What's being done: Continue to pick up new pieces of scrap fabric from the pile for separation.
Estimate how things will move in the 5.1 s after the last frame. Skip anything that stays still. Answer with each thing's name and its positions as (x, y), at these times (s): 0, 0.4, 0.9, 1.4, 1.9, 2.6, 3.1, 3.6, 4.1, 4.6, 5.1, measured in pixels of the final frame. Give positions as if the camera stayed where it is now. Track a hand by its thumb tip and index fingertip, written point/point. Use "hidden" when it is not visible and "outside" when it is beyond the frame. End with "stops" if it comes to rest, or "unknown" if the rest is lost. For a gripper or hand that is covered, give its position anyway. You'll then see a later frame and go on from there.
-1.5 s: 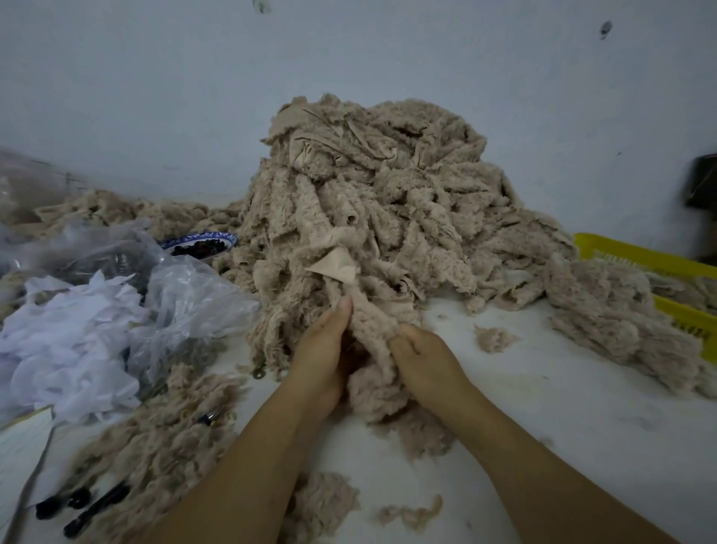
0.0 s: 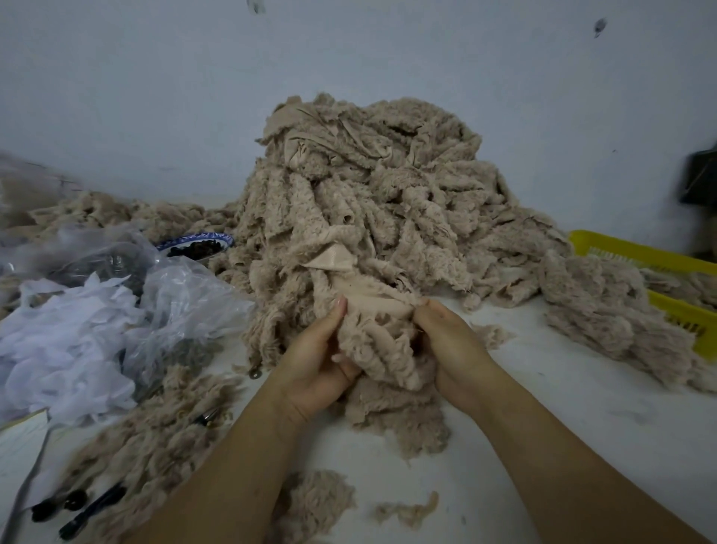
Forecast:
beige furry fabric piece: (379, 337) (379, 342) (382, 348) (376, 352) (406, 347) (373, 337) (357, 326) (384, 342) (382, 341) (385, 337) (370, 326)
left hand: (349, 301)/(380, 306) (353, 296)/(390, 305) (386, 311)/(397, 311) (357, 295)/(385, 328) (344, 285)/(362, 326) (336, 302)/(357, 291) (314, 304)/(330, 290) (371, 313)/(377, 318) (375, 339)/(373, 324) (356, 326)/(366, 329) (374, 319)/(379, 322)
right hand: (403, 313)/(395, 314) (402, 307)/(384, 308) (405, 300)/(392, 290) (380, 303)/(371, 312) (450, 274)/(451, 279) (456, 274)/(426, 319) (401, 316)/(414, 334) (403, 296)/(380, 311) (416, 302)/(394, 315) (450, 279)/(437, 294) (405, 296)/(400, 328)

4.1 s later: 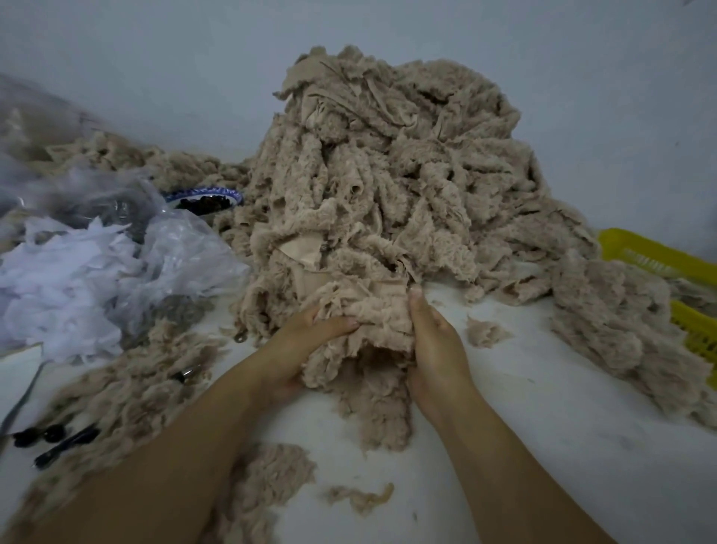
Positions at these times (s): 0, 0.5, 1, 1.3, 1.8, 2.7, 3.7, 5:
beige furry fabric piece: (364, 325) (369, 323) (358, 310) (421, 301) (558, 299) stops
long beige furry fabric strip: hidden hidden hidden hidden hidden (373, 246) (387, 263) (374, 260)
left hand: (358, 322)/(363, 305) (340, 307)/(349, 311) (363, 301)/(368, 304) (402, 346)/(408, 300) (324, 279)/(336, 265) (378, 261)/(386, 295) (310, 247)/(343, 267) (412, 306)/(428, 318)
right hand: (409, 290)/(387, 299) (447, 270)/(434, 282) (395, 282)/(387, 314) (412, 310)/(401, 297) (495, 278)/(464, 284) (409, 261)/(383, 293) (477, 296)/(484, 301) (416, 247)/(380, 276)

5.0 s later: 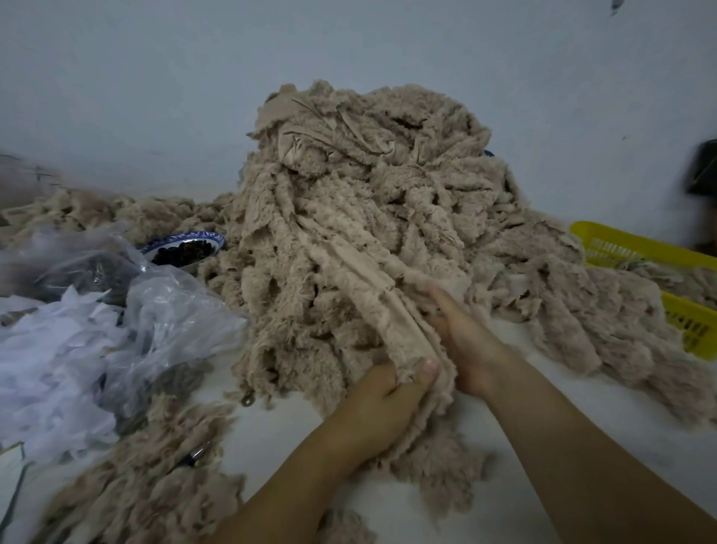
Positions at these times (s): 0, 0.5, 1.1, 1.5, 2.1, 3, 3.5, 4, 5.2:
long beige furry fabric strip: (381, 303) (348, 309) (354, 330) (343, 290) (340, 320) (348, 294) (351, 293) (353, 292) (362, 278)
beige furry fabric piece: hidden hidden (456, 335) (412, 341) (393, 418) (410, 364) (454, 290) (445, 329) (555, 294)
left hand: (433, 354)/(447, 359) (348, 310)/(374, 324) (279, 317)/(287, 326) (370, 313)/(390, 338) (330, 300)/(366, 304) (388, 323)/(390, 372) (398, 340)/(437, 393) (393, 345)/(425, 392) (255, 322)/(274, 306)
right hand: (420, 283)/(387, 316) (345, 359)/(369, 401) (470, 278)/(425, 291) (416, 308)/(417, 290) (363, 371)/(359, 368) (397, 332)/(393, 332) (501, 295)/(460, 297) (448, 318)/(438, 322) (483, 296)/(464, 300)

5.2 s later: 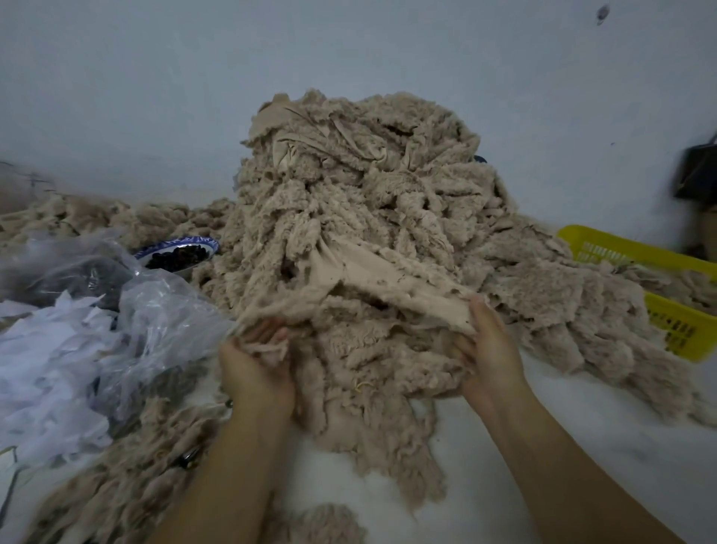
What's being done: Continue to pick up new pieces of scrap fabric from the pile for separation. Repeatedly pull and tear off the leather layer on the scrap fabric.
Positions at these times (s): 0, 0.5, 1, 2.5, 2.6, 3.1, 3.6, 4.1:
long beige furry fabric strip: (353, 280) (345, 299) (320, 294) (278, 298) (275, 293) stops
beige furry fabric piece: (431, 301) (390, 337) (388, 334) (436, 350) (414, 350) (358, 334) (384, 356) (371, 350)
left hand: (249, 324)/(267, 308) (363, 313)/(381, 313) (306, 307)/(303, 326) (293, 294)/(314, 334) (334, 294)/(369, 351) (315, 299)/(338, 300) (304, 308)/(314, 319) (361, 316)/(377, 313)
right hand: (470, 296)/(452, 301) (391, 322)/(378, 342) (430, 310)/(423, 319) (452, 302)/(432, 310) (427, 302)/(404, 311) (380, 357)/(391, 365) (420, 310)/(403, 314) (380, 330)/(383, 344)

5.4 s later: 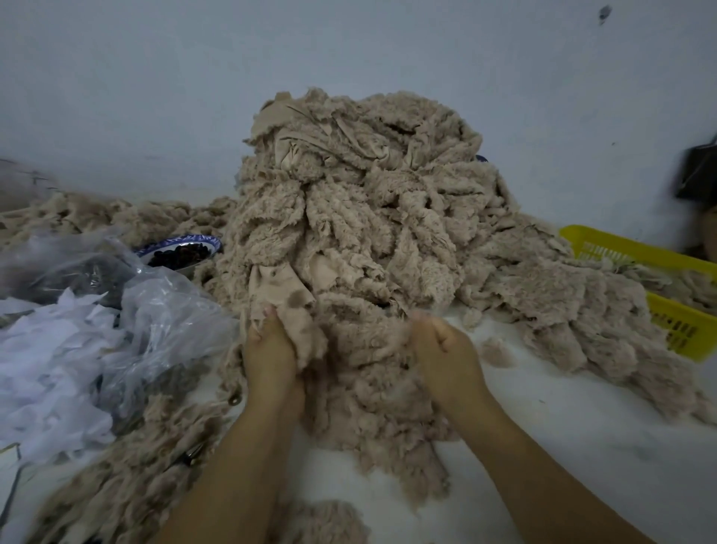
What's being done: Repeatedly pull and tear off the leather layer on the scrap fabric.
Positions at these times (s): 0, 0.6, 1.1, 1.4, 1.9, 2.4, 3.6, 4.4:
beige furry fabric piece: (300, 331) (386, 361) (369, 348) (371, 342) (553, 294) stops
beige furry fabric piece: hidden hidden hidden hidden (396, 376) (369, 338) (414, 367) (411, 379)
left hand: (266, 305)/(270, 308) (386, 325)/(402, 340) (350, 305)/(364, 310) (373, 310)/(373, 334) (378, 340)/(380, 359) (336, 316)/(349, 311) (419, 355)/(408, 328) (420, 373)/(419, 352)
right hand: (408, 313)/(423, 357) (425, 301)/(415, 333) (405, 321)/(411, 347) (364, 339)/(376, 352) (447, 305)/(435, 313) (374, 363)/(383, 368) (425, 301)/(415, 337) (410, 313)/(422, 359)

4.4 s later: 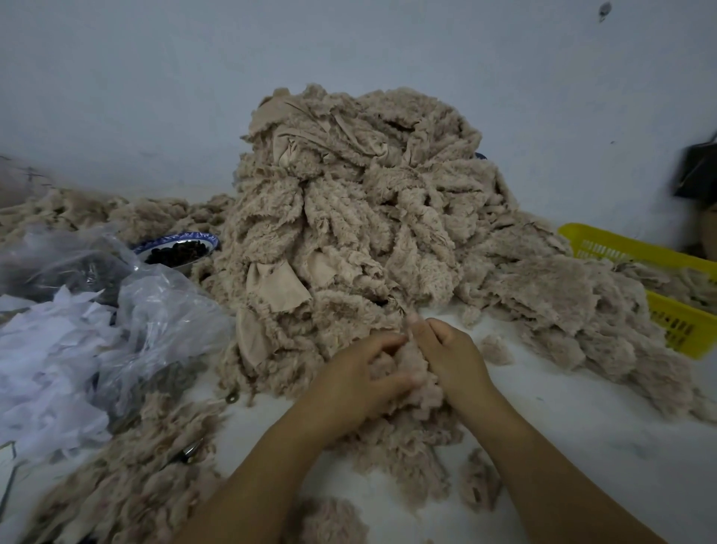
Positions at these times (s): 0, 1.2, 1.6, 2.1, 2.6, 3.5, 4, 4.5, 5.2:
beige furry fabric piece: (409, 376) (369, 348) (390, 325) (378, 364) (398, 325) (523, 285) (538, 285) stops
beige furry fabric piece: hidden hidden hidden hidden hidden (376, 341) (382, 340) (386, 318) (413, 313)
left hand: (418, 369)/(417, 349) (336, 311)/(359, 327) (292, 310)/(326, 301) (342, 323)/(342, 285) (322, 320)/(324, 287) (355, 322)/(370, 318) (363, 335)/(373, 340) (337, 322)/(349, 319) (399, 349)/(390, 311)
right hand: (408, 310)/(420, 356) (411, 316)/(406, 348) (456, 306)/(449, 307) (403, 312)/(397, 333) (424, 308)/(434, 333) (530, 282)/(482, 281) (388, 337)/(390, 313) (446, 308)/(431, 311) (436, 300)/(436, 330)

